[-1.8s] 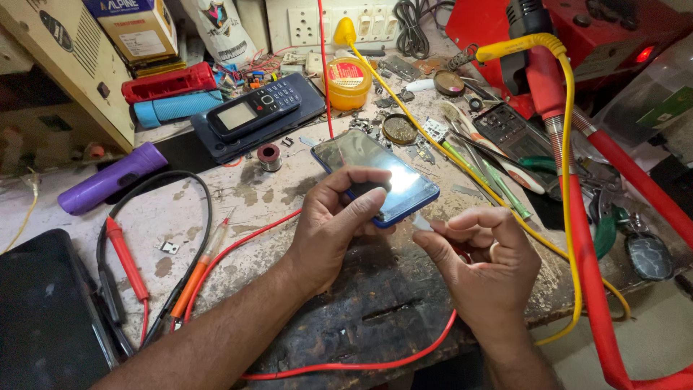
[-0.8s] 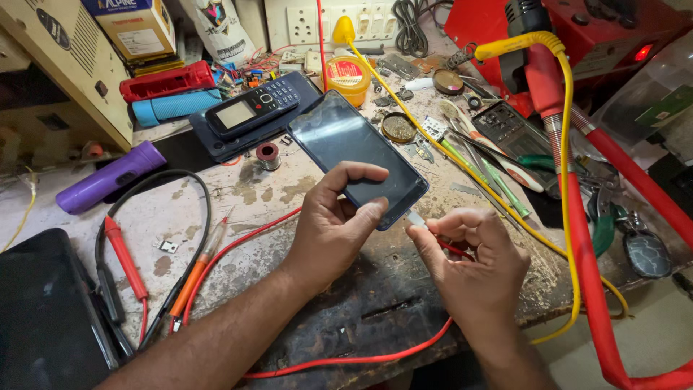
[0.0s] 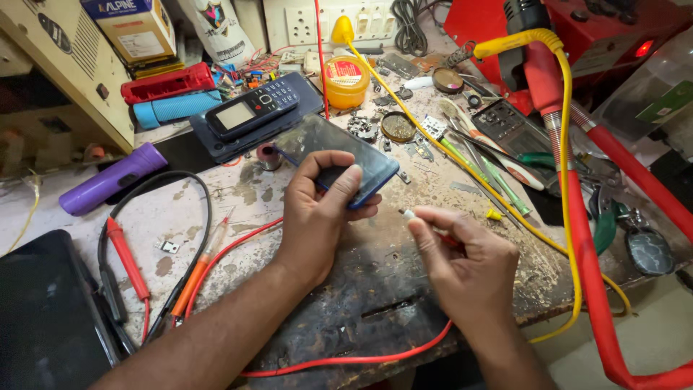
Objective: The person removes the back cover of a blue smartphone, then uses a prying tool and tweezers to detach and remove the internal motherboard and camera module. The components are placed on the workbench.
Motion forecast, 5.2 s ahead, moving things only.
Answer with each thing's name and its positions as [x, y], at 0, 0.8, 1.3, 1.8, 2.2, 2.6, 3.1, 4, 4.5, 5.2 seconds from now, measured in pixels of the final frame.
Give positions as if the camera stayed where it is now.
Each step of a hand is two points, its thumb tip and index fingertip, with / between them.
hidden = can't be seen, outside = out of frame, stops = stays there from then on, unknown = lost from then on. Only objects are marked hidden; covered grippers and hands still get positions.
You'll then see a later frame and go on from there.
blue smartphone: [334, 149] [347, 149] [346, 144] [350, 149] [351, 148] [353, 145] [356, 148] [364, 150] [385, 177] [388, 175]
left hand: [355, 171]/[351, 160] [369, 182]/[361, 164] [382, 189]/[373, 169] [377, 187]/[371, 168] [385, 192]/[375, 172] [389, 195]/[380, 179] [390, 200]/[381, 182] [395, 210]/[387, 193] [401, 229]/[330, 127] [385, 208]/[333, 118]
right hand: [415, 226]/[420, 211] [398, 223]/[406, 211] [405, 225]/[412, 211] [403, 226]/[410, 210] [404, 228]/[409, 214] [405, 229]/[413, 221] [407, 230]/[411, 216] [401, 233]/[434, 229] [425, 215]/[410, 205] [421, 223]/[409, 203]

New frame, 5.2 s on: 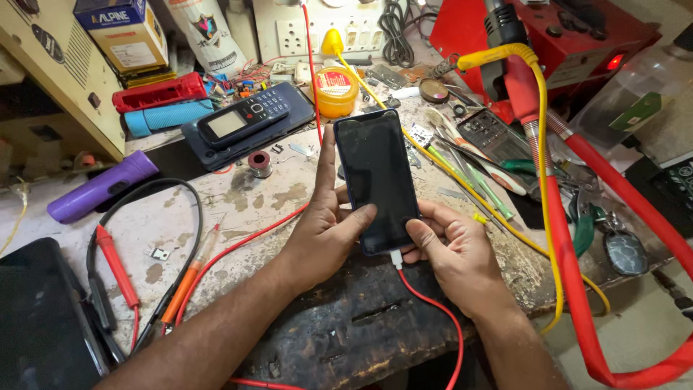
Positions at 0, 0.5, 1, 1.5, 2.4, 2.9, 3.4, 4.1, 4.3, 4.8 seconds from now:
blue smartphone: [377, 181] [376, 180] [375, 180] [376, 180] [377, 181] [377, 181] [378, 182] [375, 178] [358, 166] [351, 163]
left hand: [373, 212]/[324, 126] [371, 209]/[324, 126] [372, 210]/[323, 128] [371, 211]/[322, 126] [373, 211]/[324, 128] [372, 211]/[325, 128] [372, 212]/[325, 128] [369, 207]/[314, 135] [360, 192]/[322, 131] [376, 202]/[369, 173]
right hand: [408, 226]/[397, 208] [407, 223]/[396, 205] [406, 225]/[396, 208] [405, 225]/[396, 208] [406, 224]/[396, 211] [470, 205]/[403, 207] [457, 208]/[404, 206] [425, 213]/[409, 203] [411, 225]/[405, 210] [397, 240]/[395, 234]

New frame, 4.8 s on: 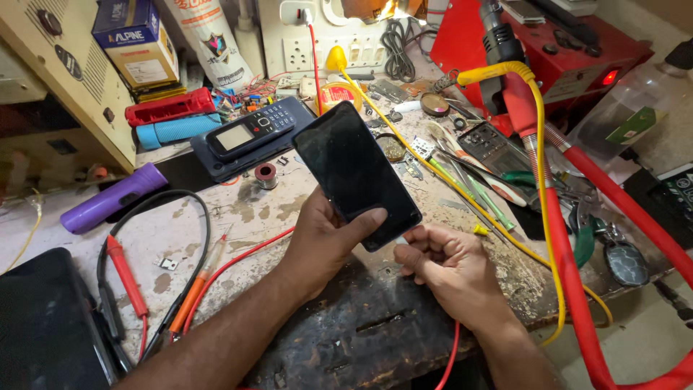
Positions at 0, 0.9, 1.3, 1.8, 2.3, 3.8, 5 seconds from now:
blue smartphone: [356, 175] [338, 172] [340, 176] [346, 177] [336, 175] [347, 172] [347, 171]
left hand: [381, 214]/[373, 186] [371, 195]/[361, 183] [369, 199]/[363, 188] [368, 199]/[364, 190] [357, 188]/[360, 185] [381, 205]/[373, 194] [378, 203]/[371, 189]
right hand: [401, 251]/[399, 245] [396, 223]/[405, 207] [395, 232]/[403, 216] [399, 232]/[408, 214] [410, 226]/[408, 205] [400, 235]/[405, 224] [397, 235]/[403, 223]

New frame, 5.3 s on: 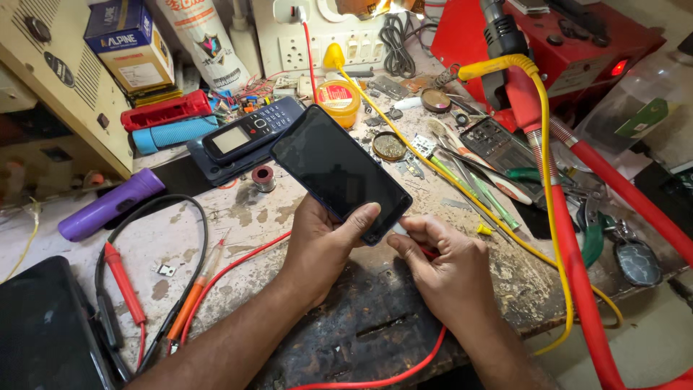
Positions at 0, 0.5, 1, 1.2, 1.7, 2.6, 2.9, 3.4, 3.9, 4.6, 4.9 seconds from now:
blue smartphone: [341, 173] [344, 175] [332, 176] [282, 146] [356, 179] [339, 204] [343, 204] [349, 195] [369, 186] stops
blue phone back cover: hidden hidden hidden hidden hidden [339, 204] [343, 204] [349, 195] [360, 190] [373, 183] [371, 184]
left hand: [374, 206]/[368, 193] [373, 204]/[367, 194] [353, 190]/[356, 184] [311, 162]/[305, 154] [375, 203]/[371, 195] [302, 171]/[378, 168] [304, 170]/[383, 171] [315, 170]/[382, 177] [359, 192]/[326, 145] [395, 224]/[329, 132] [389, 217]/[332, 140]
right hand: [395, 239]/[401, 226] [395, 237]/[401, 229] [395, 243]/[405, 238] [352, 304]/[353, 281] [396, 215]/[390, 191] outside/[354, 378] [398, 281]/[388, 264] [361, 274]/[370, 227] [402, 232]/[403, 195] [416, 234]/[400, 257] [418, 234]/[395, 247]

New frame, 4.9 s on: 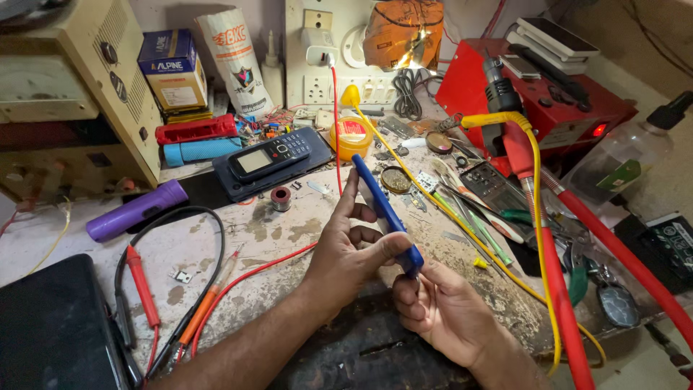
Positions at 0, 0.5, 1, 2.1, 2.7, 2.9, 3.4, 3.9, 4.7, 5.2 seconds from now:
blue smartphone: [386, 213] [396, 223] [390, 222] [382, 222] [378, 221] [377, 217] [382, 220] [395, 232] [405, 226] [405, 231]
blue phone back cover: [388, 213] [392, 218] [397, 222] [390, 222] [386, 219] [384, 215] [386, 221] [402, 232] [413, 221] [414, 231]
left hand: [406, 242]/[355, 171] [387, 220]/[374, 189] [395, 227]/[387, 214] [409, 260]/[378, 201] [411, 264]/[345, 196] [406, 263]/[340, 196] [405, 267]/[354, 186] [415, 287]/[363, 190] [423, 290]/[374, 191] [420, 285]/[380, 200]
right hand: [425, 263]/[404, 273] [419, 255]/[407, 251] [387, 284]/[397, 236] [415, 291]/[428, 243] [413, 281]/[431, 244] [411, 278]/[428, 237] [401, 286]/[422, 240] [430, 298]/[414, 222] [412, 223]/[403, 140] [401, 161]/[401, 146]

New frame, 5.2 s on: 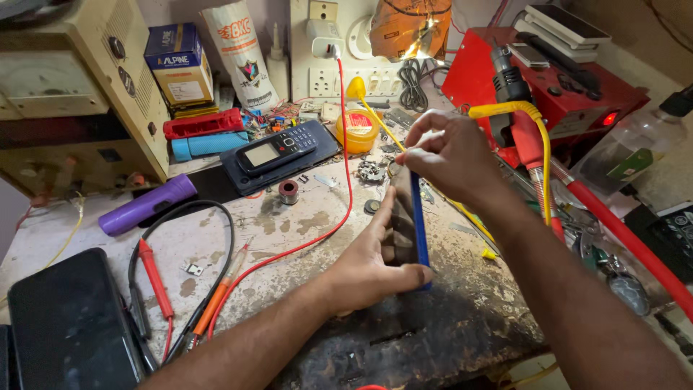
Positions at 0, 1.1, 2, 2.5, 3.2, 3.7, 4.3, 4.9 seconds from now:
blue smartphone: [410, 222] [432, 196] [416, 190] [420, 197] [417, 191] [421, 190] [391, 206] [355, 208]
blue phone back cover: [419, 222] [461, 194] [433, 193] [436, 194] [436, 186] [428, 189] [436, 211] [509, 229]
left hand: [426, 275]/[385, 191] [422, 224]/[400, 176] [439, 220]/[424, 134] [442, 215]/[433, 141] [445, 202]/[423, 145] [440, 193]/[412, 125] [388, 216]/[367, 157] [326, 203]/[307, 179]
right hand: [406, 152]/[406, 137] [447, 243]/[465, 149] [452, 191]/[440, 157] [448, 189]/[442, 160] [428, 216]/[442, 155] [412, 252]/[448, 159] [446, 232]/[446, 147] [502, 252]/[541, 210]

